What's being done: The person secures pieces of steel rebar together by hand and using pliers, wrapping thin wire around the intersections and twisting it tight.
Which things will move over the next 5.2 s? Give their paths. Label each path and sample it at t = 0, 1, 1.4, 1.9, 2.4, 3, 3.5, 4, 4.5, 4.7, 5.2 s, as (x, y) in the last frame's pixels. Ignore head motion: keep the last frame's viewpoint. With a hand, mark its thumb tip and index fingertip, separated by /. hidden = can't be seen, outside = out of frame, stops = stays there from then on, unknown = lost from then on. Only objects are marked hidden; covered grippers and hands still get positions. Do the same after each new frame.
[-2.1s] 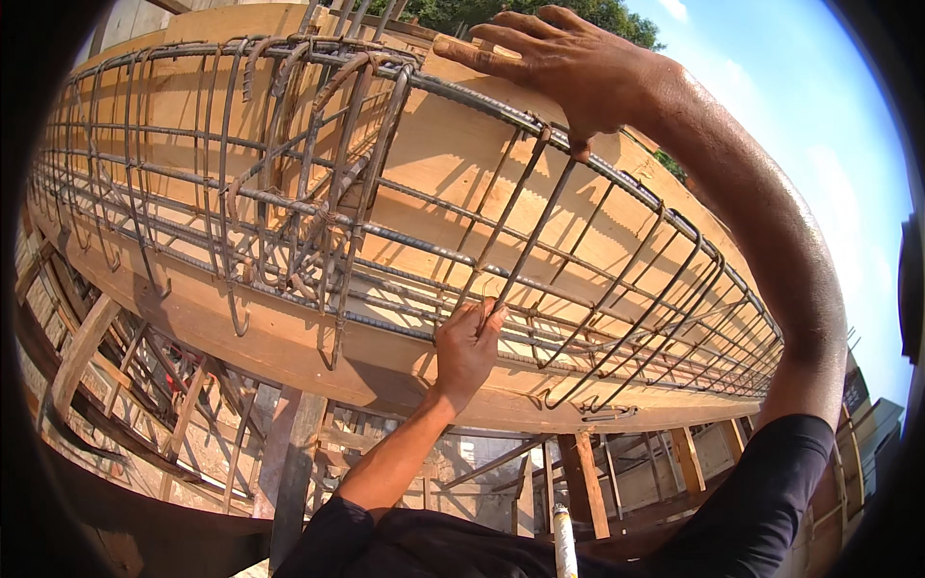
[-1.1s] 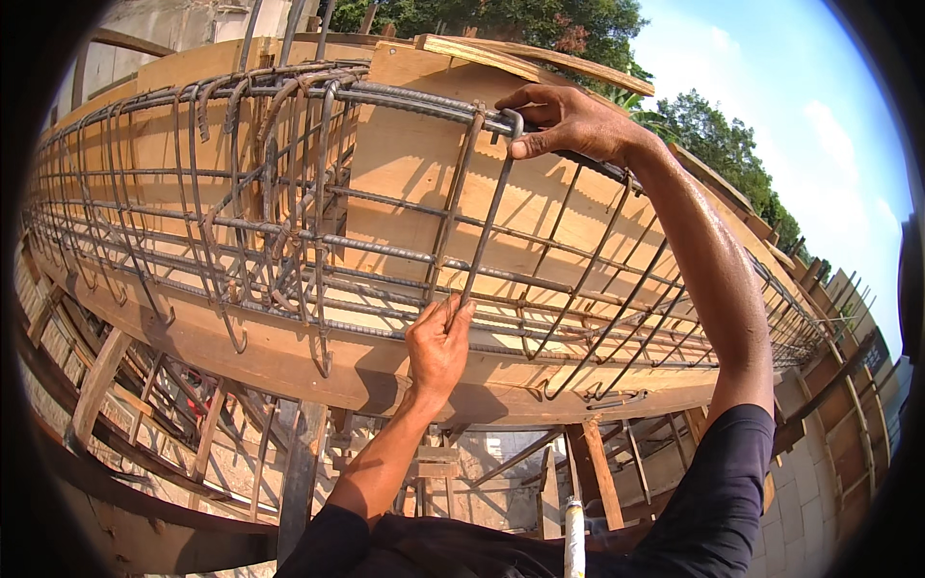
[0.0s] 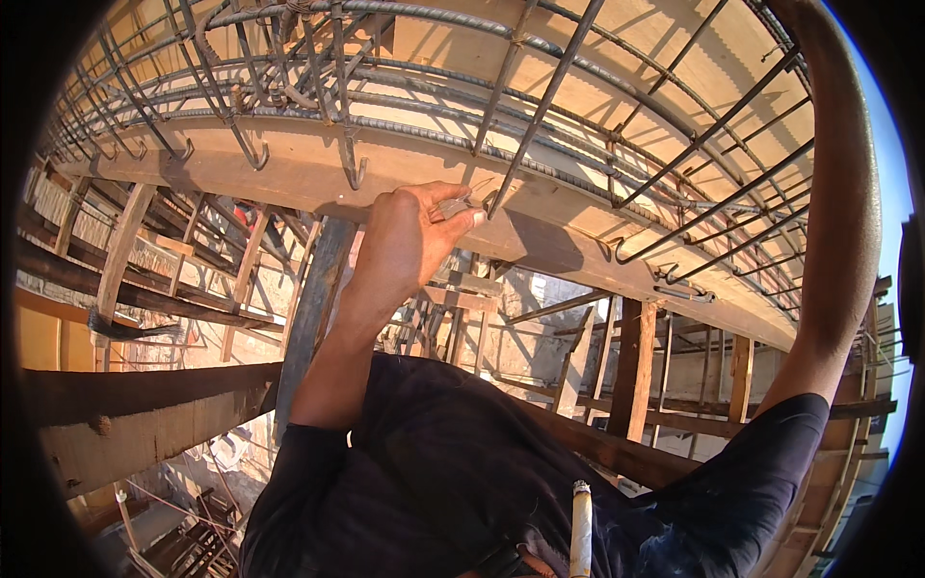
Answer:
dark steel rebar stirrup: (556, 81) (557, 41) (572, 25) stops
thin tie wire: (465, 202) (449, 196) (413, 173) (502, 216) (516, 239) (499, 232) (481, 220) (472, 239) (462, 240) (460, 265) (459, 275)
left hand: (476, 217)/(460, 190) (484, 222)/(460, 178) (388, 164)/(433, 176) (491, 209)/(503, 235) (498, 261)/(502, 238) (474, 248)/(478, 238) (464, 241)/(462, 229) (456, 253)/(461, 243) (343, 132)/(319, 124) (346, 129)/(320, 126) (340, 113)/(322, 111)

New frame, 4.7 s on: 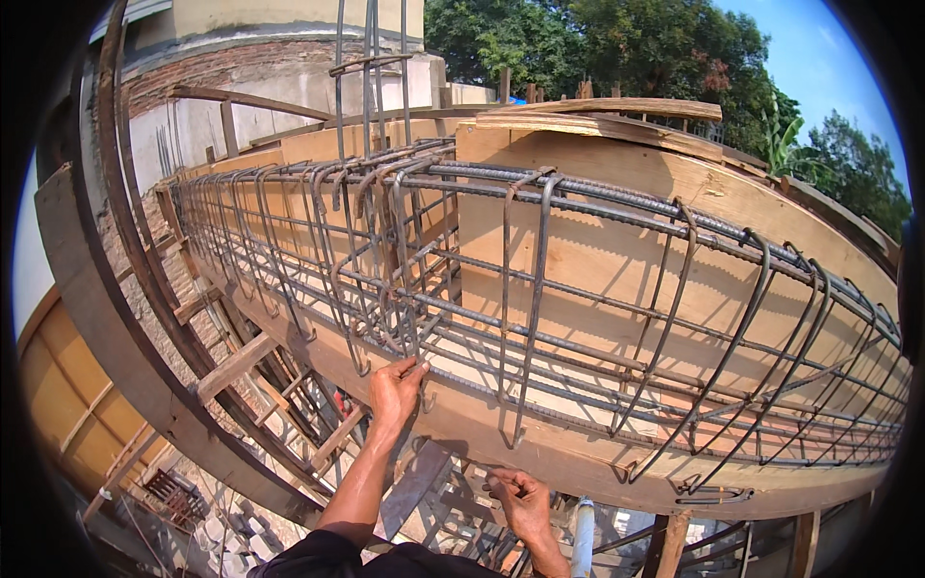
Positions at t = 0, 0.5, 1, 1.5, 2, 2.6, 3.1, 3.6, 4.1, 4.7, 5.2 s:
thin tie wire: (493, 477) (488, 483) (478, 491) (500, 459) (506, 474) (535, 471) (524, 370) (570, 157) (537, 197) (553, 178) (560, 163)
left hand: (427, 365)/(411, 357) (424, 353)/(413, 347) (417, 351)/(409, 341) (488, 464)/(495, 470) (494, 478)/(496, 480) (503, 489)/(515, 470) (476, 407)/(486, 391) (496, 314)/(496, 296) (531, 260)/(531, 246) (552, 228)/(546, 233) (556, 216)/(553, 221)
right hand: (492, 482)/(491, 476) (494, 483)/(489, 480) (482, 493)/(478, 489) (498, 482)/(503, 455) (522, 466)/(524, 453) (562, 451)/(565, 445) (552, 362)/(556, 338) (580, 154)/(588, 139) (527, 160)/(563, 156) (546, 145)/(564, 142) (555, 120)/(573, 120)

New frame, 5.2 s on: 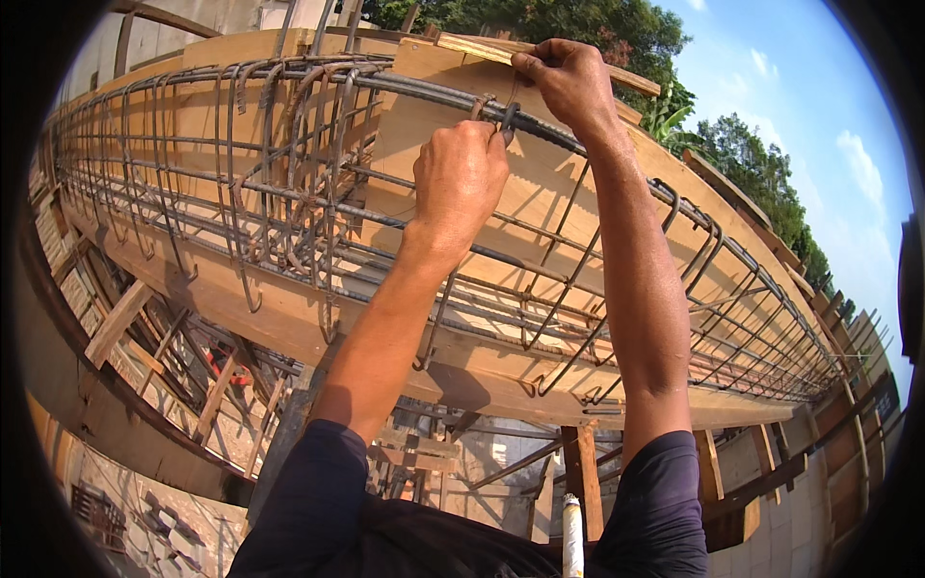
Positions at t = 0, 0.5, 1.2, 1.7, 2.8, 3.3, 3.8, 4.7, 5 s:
thin tie wire: (512, 94) (509, 95) (509, 118) (521, 140) (513, 124) (486, 86) (530, 105) (512, 100) hidden
left hand: (506, 138)/(495, 144) (502, 136)/(490, 148) (510, 136)/(495, 157) (511, 122)/(480, 163) (506, 137)/(478, 153) (502, 78)/(503, 76) (545, 107)/(535, 81) (511, 91)/(520, 62) (504, 98)/(509, 51)
right hand: (515, 57)/(527, 62) (514, 53)/(518, 52) (529, 108)/(528, 105) (527, 172)/(533, 166) (528, 110)/(532, 110) (499, 93)/(517, 97) (529, 82)/(524, 98) (512, 80)/(523, 109) (699, 168)/(667, 196)

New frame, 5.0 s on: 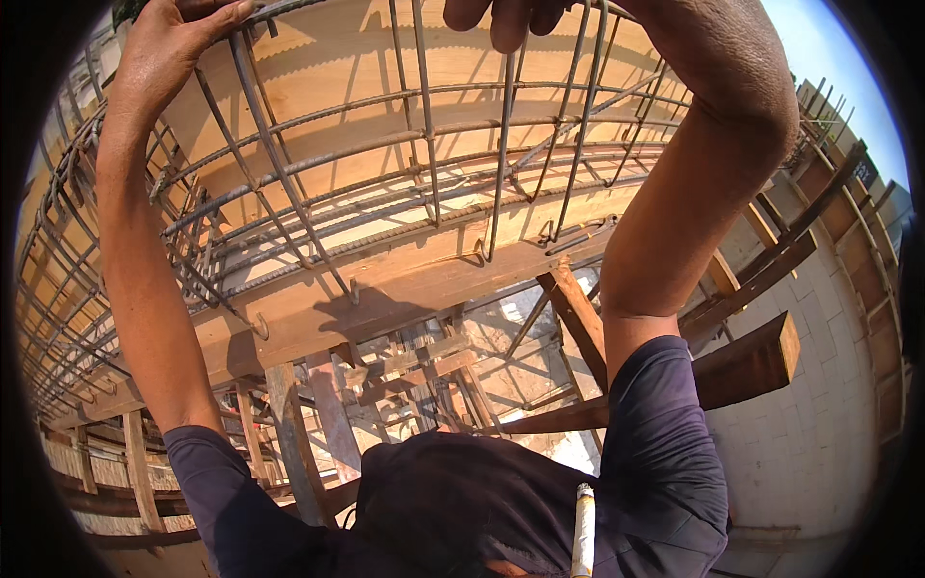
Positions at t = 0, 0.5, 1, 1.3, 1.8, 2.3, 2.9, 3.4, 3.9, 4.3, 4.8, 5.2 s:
thin tie wire: hidden hidden hidden hidden hidden outside outside outside (308, 2) (301, 1) (303, 1) (291, 2)
steel pincer pliers: (581, 234) (587, 244) (593, 255) (602, 269) (603, 292) outside outside outside outside outside outside outside
right hand: outside (600, 252)/(595, 220) (596, 269)/(594, 240) (603, 284)/(612, 265) (710, 233)/(687, 206) unknown

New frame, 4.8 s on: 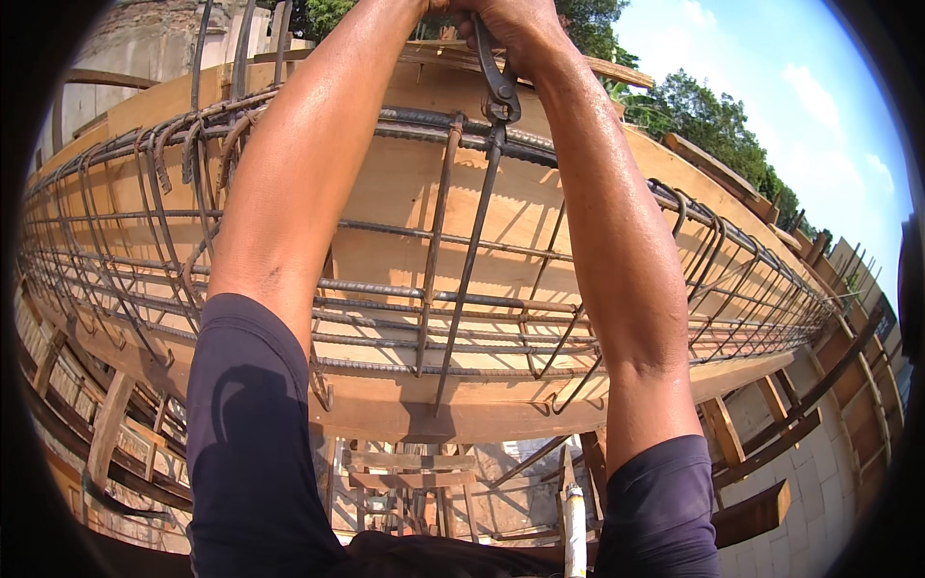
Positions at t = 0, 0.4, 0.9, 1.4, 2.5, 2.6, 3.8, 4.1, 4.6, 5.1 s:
thin tie wire: (497, 131) (490, 127) (494, 129) (490, 128) (487, 130) (485, 127) (478, 125) (476, 124) (483, 124) (475, 125)
steel pincer pliers: (494, 69) (496, 72) (496, 86) (491, 85) (488, 94) (484, 92) (481, 86) (480, 85) (491, 80) (482, 76)
right hand: outside/(463, 1) outside (487, 5)/(473, 14) (448, 5)/(454, 3) outside outside outside/(466, 2) outside (478, 0)/(475, 5) (468, 3)/(469, 14)

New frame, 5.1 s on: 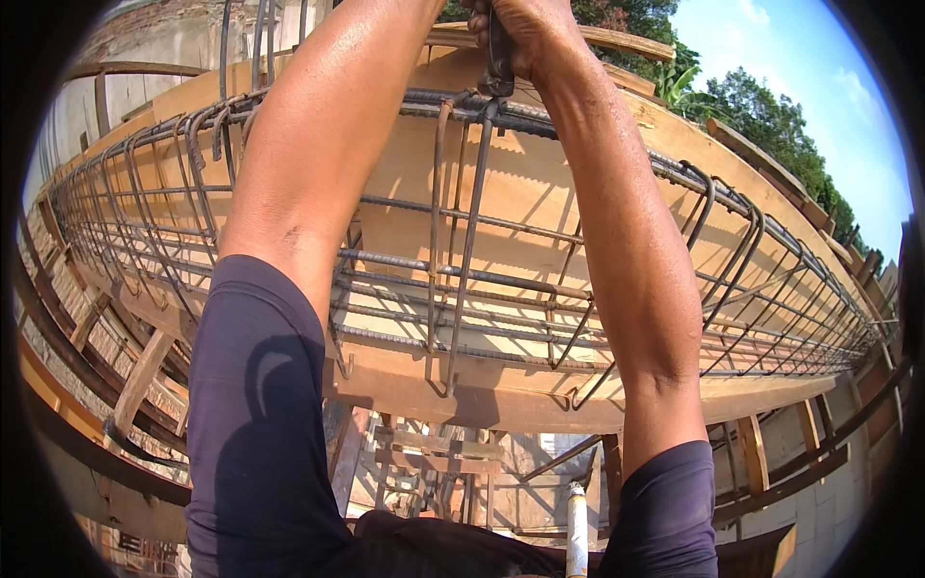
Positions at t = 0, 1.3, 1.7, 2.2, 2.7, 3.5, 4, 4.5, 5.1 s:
steel pincer pliers: (497, 55) (507, 65) (497, 73) (509, 41) (512, 38) (495, 51) (508, 29) (512, 37) (521, 37)
right hand: outside outside/(479, 1) outside outside outside (462, 14)/(493, 7) (562, 35)/(558, 29) outside (543, 130)/(542, 112)

